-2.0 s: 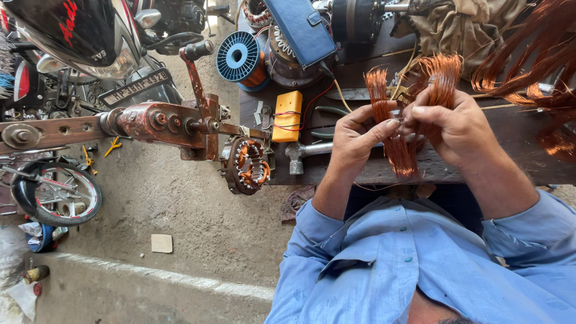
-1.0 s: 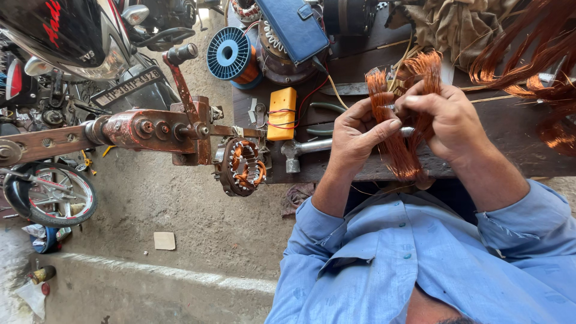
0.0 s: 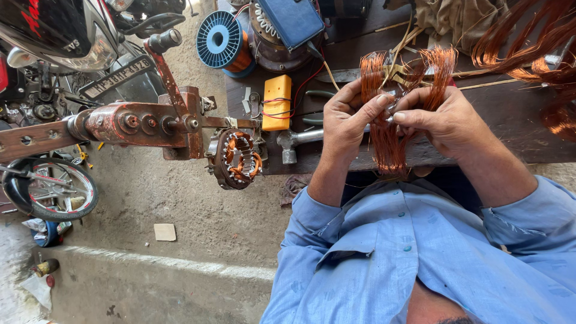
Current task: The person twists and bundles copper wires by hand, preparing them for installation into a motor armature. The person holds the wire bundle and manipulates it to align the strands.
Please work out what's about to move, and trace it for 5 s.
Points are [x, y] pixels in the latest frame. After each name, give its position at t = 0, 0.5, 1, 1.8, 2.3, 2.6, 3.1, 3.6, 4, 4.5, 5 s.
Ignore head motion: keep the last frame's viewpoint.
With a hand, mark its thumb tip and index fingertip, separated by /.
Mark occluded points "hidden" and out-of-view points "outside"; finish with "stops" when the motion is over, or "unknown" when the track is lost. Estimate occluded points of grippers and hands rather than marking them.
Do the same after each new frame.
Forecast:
left hand: [381, 99]/[377, 76] [376, 100]/[373, 79] [367, 95]/[377, 90] [370, 99]/[373, 92] [374, 98]/[376, 95] [374, 100]/[372, 91] [372, 97]/[376, 94] [375, 97]/[376, 92] [367, 95]/[372, 91] [372, 99]/[373, 92] [368, 96]/[373, 88]
right hand: [400, 117]/[399, 109] [396, 121]/[397, 115] [406, 108]/[403, 105] [415, 98]/[410, 96] [400, 121]/[400, 110] [405, 110]/[405, 105] [401, 110]/[398, 102] [396, 120]/[396, 112] [401, 111]/[399, 107] [397, 114]/[394, 107] [404, 101]/[404, 96]

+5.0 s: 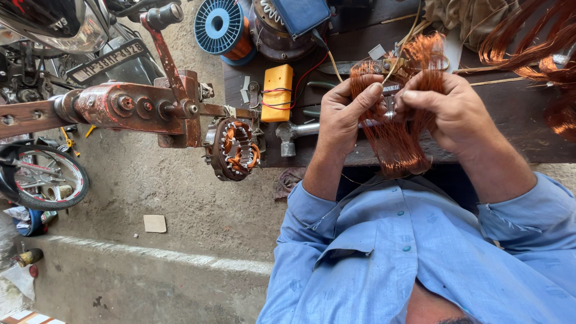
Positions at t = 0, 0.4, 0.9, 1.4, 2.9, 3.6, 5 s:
left hand: [374, 88]/[379, 80] [378, 88]/[382, 79] [376, 88]/[380, 80] [375, 86]/[378, 82] [382, 92]/[379, 89] [383, 89]/[382, 85] [386, 83]/[388, 75]
right hand: [410, 95]/[410, 90] [399, 109]/[397, 102] [403, 103]/[402, 98] [409, 101]/[408, 97] [407, 99]/[405, 96] [414, 86]/[407, 91] [419, 87]/[414, 89]

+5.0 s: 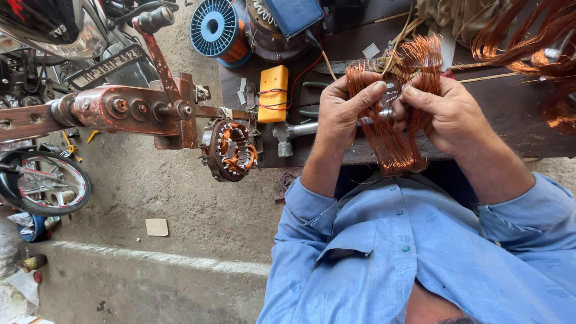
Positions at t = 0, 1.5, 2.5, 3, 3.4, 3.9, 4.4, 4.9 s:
left hand: [378, 86]/[380, 78] [375, 86]/[376, 73] [377, 87]/[378, 73] [375, 87]/[375, 74] [376, 87]/[377, 73] [376, 93]/[377, 81] [372, 86]/[378, 82] [367, 84]/[373, 84]
right hand: [411, 89]/[406, 92] [412, 89]/[407, 90] [399, 101]/[398, 102] [408, 94]/[404, 93] [393, 114]/[392, 106] [401, 104]/[398, 97] [400, 104]/[398, 102] [410, 89]/[404, 91]

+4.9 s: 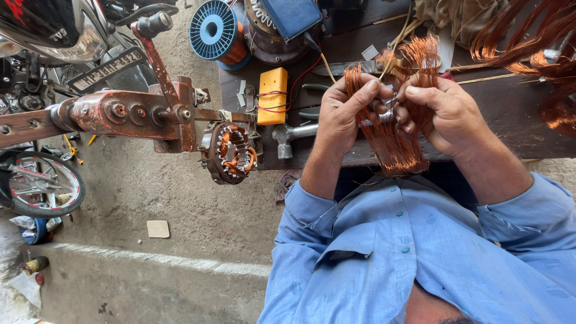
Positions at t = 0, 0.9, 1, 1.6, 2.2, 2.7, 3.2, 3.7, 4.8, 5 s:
copper wire coil bundle: [394, 133] [400, 131] [401, 130] [399, 131] [406, 128] [404, 133] [401, 128] [400, 128] [416, 126] [419, 125]
left hand: [369, 84]/[375, 84] [387, 85]/[392, 74] [381, 86]/[387, 72] [373, 90]/[378, 76] [382, 103]/[383, 87] [382, 107]/[384, 89] [380, 108]/[382, 87] [376, 110]/[379, 97] [392, 112]/[399, 99] [388, 110]/[399, 99]
right hand: [412, 89]/[406, 91] [402, 104]/[400, 97] [417, 84]/[416, 82] [409, 111]/[406, 99] [411, 100]/[410, 96] [408, 108]/[403, 103] [427, 90]/[419, 99] [409, 107]/[405, 104] [430, 86]/[424, 85] [439, 85]/[433, 80]

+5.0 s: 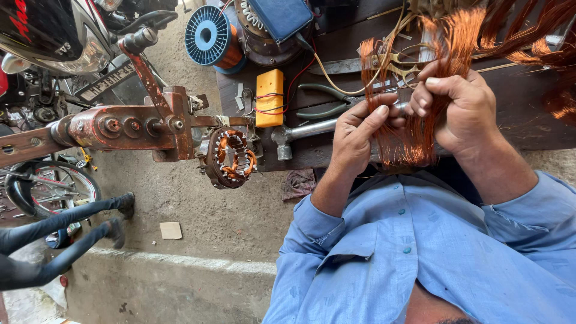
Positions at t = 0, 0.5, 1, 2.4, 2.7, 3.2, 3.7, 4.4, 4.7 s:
left hand: [382, 108]/[393, 96] [395, 115]/[405, 110] [390, 115]/[400, 104] [391, 118]/[398, 110] [388, 114]/[396, 106] [393, 117]/[402, 112] [386, 115]/[392, 110] [379, 114]/[386, 109] [378, 113]/[385, 109]
right hand: [433, 80]/[425, 75] [410, 98]/[408, 93] [411, 92]/[411, 90] [405, 99]/[401, 94] [423, 86]/[418, 84] [406, 97]/[403, 91] [408, 100]/[405, 98] [410, 105]/[404, 93] [415, 95]/[412, 88]

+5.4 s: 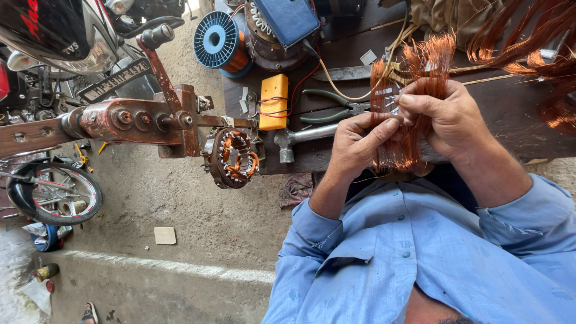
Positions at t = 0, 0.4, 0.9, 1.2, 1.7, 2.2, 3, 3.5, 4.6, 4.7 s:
left hand: [391, 124]/[399, 118] [392, 124]/[401, 119] [389, 122]/[398, 113] [391, 122]/[399, 112] [397, 126]/[405, 116] [399, 126]/[408, 116] [387, 121]/[390, 109] [395, 126]/[397, 113] stops
right hand: [409, 96]/[406, 94] [413, 91]/[405, 91] [434, 69]/[427, 77] [422, 85]/[412, 85] [410, 98]/[410, 92] [415, 96]/[413, 92] [425, 82]/[422, 84] [409, 95]/[409, 92] [422, 88]/[418, 88] [423, 86]/[420, 89]

